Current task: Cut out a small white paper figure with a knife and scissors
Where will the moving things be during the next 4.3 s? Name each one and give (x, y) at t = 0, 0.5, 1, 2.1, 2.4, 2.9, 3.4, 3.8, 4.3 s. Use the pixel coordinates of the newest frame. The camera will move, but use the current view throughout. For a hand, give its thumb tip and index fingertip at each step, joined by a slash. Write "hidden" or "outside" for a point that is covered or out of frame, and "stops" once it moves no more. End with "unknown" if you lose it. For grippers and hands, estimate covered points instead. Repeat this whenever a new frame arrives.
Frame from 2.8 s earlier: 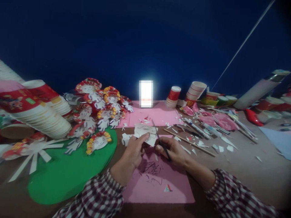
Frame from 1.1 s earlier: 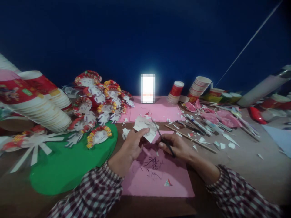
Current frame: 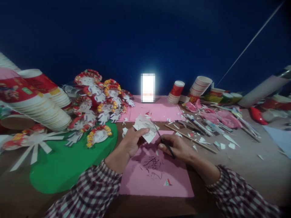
left hand: (152, 129)/(149, 127) (150, 129)/(148, 127) (156, 132)/(152, 129) (156, 132)/(151, 130) (156, 131)/(152, 134) (155, 131)/(151, 134) (156, 131)/(151, 133) (156, 131)/(150, 131) (155, 133)/(151, 130)

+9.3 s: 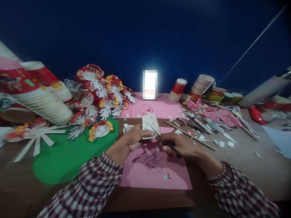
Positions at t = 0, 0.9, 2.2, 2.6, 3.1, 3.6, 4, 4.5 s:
left hand: (157, 135)/(153, 131) (157, 135)/(152, 130) (159, 133)/(154, 129) (157, 128)/(155, 127) stops
right hand: (161, 149)/(161, 150) (160, 149)/(161, 150) (160, 146)/(163, 149) (162, 145)/(162, 148) (160, 145)/(161, 147) stops

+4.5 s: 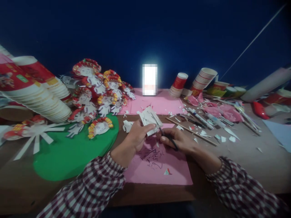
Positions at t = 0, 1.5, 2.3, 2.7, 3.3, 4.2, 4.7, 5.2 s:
right hand: (160, 139)/(161, 141) (162, 137)/(162, 143) (161, 137)/(160, 142) (161, 137)/(161, 142) (162, 136)/(161, 141) (161, 136)/(159, 137) stops

